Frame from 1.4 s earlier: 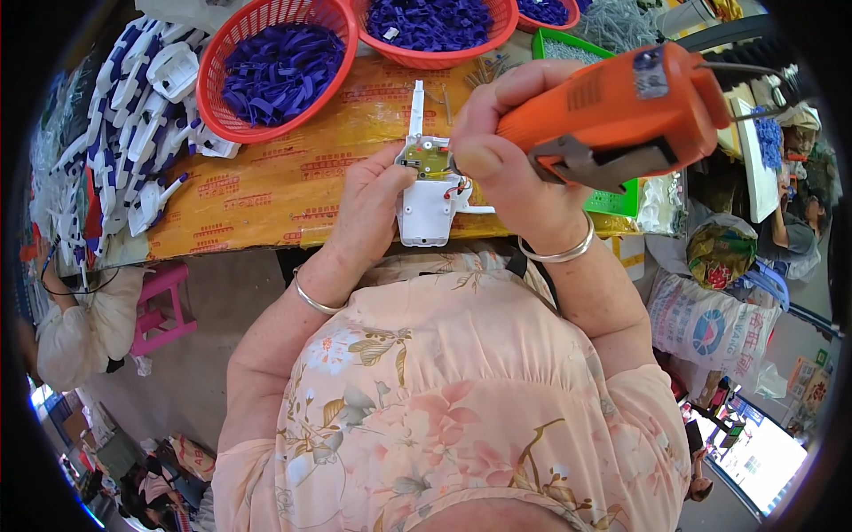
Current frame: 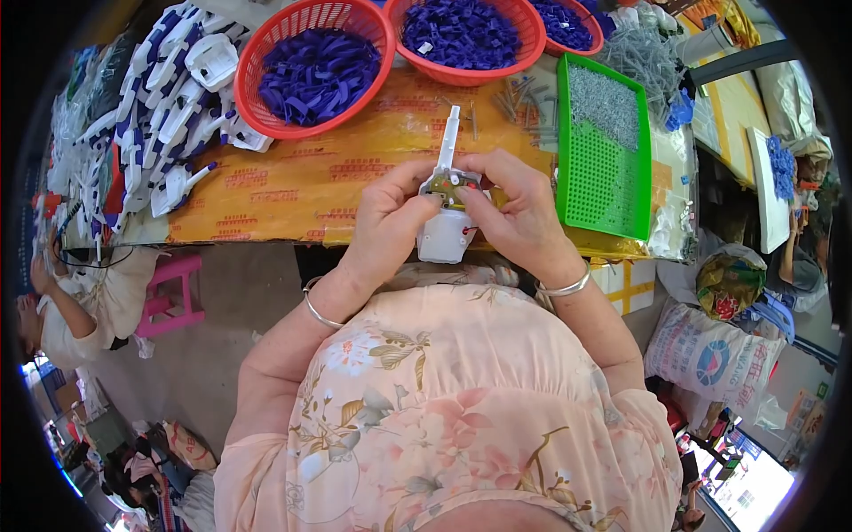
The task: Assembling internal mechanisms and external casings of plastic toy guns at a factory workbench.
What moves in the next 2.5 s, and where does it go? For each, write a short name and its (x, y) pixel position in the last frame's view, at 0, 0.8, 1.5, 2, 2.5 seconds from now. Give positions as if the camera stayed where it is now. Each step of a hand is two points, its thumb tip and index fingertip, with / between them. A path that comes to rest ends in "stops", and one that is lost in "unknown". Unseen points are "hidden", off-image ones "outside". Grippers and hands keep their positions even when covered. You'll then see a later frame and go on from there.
left hand: (436, 201)/(450, 168) (436, 206)/(445, 170) (427, 198)/(440, 177) (435, 197)/(441, 169) (426, 198)/(429, 170)
right hand: (466, 191)/(460, 167) (465, 201)/(456, 179) (465, 200)/(458, 181) (459, 208)/(453, 186) (456, 211)/(447, 191)

